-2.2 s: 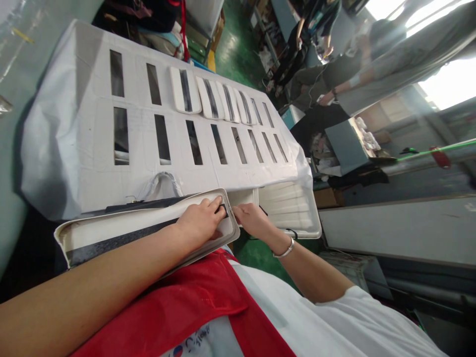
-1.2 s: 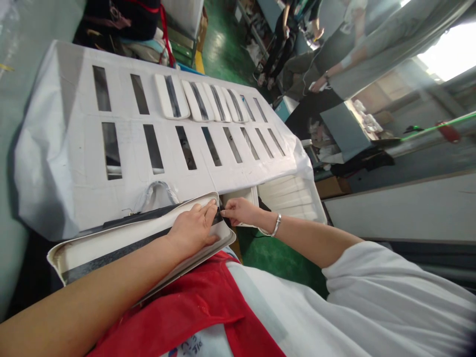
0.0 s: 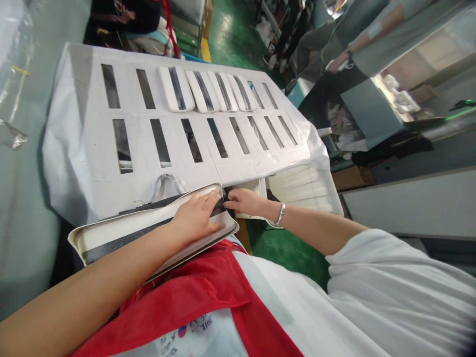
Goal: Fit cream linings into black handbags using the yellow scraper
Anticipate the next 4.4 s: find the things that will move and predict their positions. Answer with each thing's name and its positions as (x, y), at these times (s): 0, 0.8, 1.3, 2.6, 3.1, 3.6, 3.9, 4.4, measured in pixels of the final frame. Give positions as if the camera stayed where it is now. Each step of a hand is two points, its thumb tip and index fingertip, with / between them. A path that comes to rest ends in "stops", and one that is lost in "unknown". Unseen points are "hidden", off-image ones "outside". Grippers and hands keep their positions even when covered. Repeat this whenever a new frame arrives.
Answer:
black handbag with cream lining: (152, 228) (167, 234) (164, 234) (164, 235) (162, 241) (162, 239) (160, 241) (159, 237)
left hand: (219, 225)/(220, 199) (174, 279)/(177, 264) (172, 268)/(174, 263) (173, 267)/(179, 262) (182, 274)/(190, 261) (194, 261)/(198, 254) (200, 257)/(205, 246) (208, 252)/(215, 239)
right hand: (223, 206)/(232, 208) (223, 206)/(229, 199) (223, 204)/(229, 196) (185, 247)/(189, 242) (210, 245)/(211, 245) (212, 240)/(210, 234) (227, 234)/(226, 235) (226, 234)/(225, 237)

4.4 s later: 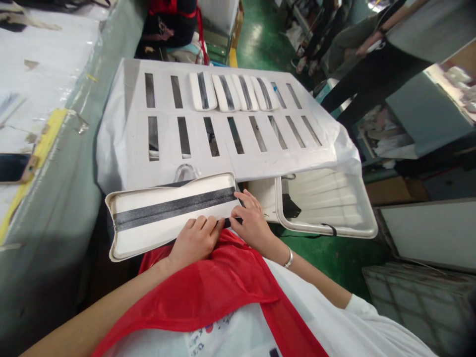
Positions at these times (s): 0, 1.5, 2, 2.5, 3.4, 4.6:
black handbag with cream lining: (175, 211) (184, 217) (184, 217) (181, 215) (178, 212) (171, 212)
left hand: (216, 233)/(224, 222) (204, 183)/(208, 187) (194, 190)/(208, 183) (174, 193)/(194, 189) (128, 197)/(141, 193) (122, 203)/(136, 185)
right hand: (234, 220)/(233, 223) (220, 181)/(218, 181) (220, 182)/(220, 184) (198, 184)/(205, 179) (167, 190)/(176, 186) (143, 194)/(154, 189)

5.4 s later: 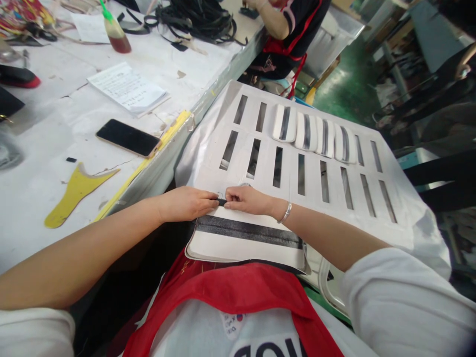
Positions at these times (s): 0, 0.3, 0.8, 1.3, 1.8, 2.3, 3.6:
black handbag with cream lining: (249, 235) (248, 239) (249, 245) (249, 242) (249, 239) (249, 245) (255, 250)
right hand: (226, 207)/(234, 205) (243, 219)/(247, 218) (229, 266)/(234, 264) (232, 265)/(235, 266) (230, 256)/(232, 257) (221, 275)/(211, 260) (303, 284)/(302, 268)

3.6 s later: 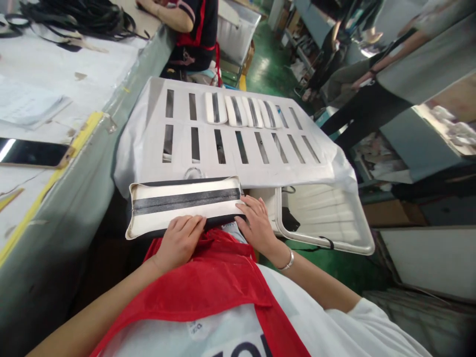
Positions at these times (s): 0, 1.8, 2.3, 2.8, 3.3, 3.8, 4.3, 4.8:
black handbag with cream lining: (187, 205) (200, 204) (199, 202) (206, 206) (191, 212) stops
yellow scraper: (7, 200) (7, 200) (99, 196) (184, 192) (256, 195) (245, 186) (246, 183) (245, 187)
left hand: (199, 232)/(205, 220) outside unknown
right hand: (237, 217)/(235, 207) (208, 219)/(205, 212) (204, 220)/(200, 214) unknown

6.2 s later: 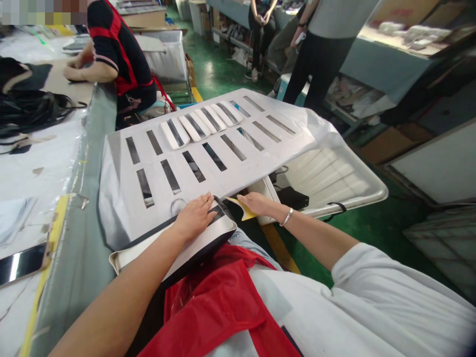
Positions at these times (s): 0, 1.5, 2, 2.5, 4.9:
black handbag with cream lining: (177, 248) (168, 249) stops
left hand: (215, 213)/(213, 198) (230, 237)/(230, 213) (229, 233)/(231, 212) (230, 233)/(230, 212) (227, 234)/(232, 216)

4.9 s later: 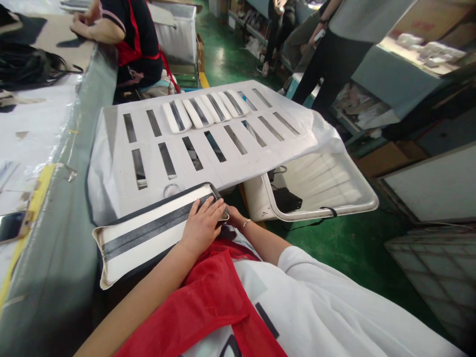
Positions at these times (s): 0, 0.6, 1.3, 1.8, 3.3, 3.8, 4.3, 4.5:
left hand: (219, 223)/(226, 206) (215, 223)/(218, 197) (213, 225)/(216, 220) (211, 230)/(215, 222) (225, 220)/(231, 209) (225, 219)/(232, 209) (224, 223)/(232, 204) (224, 222)/(228, 194)

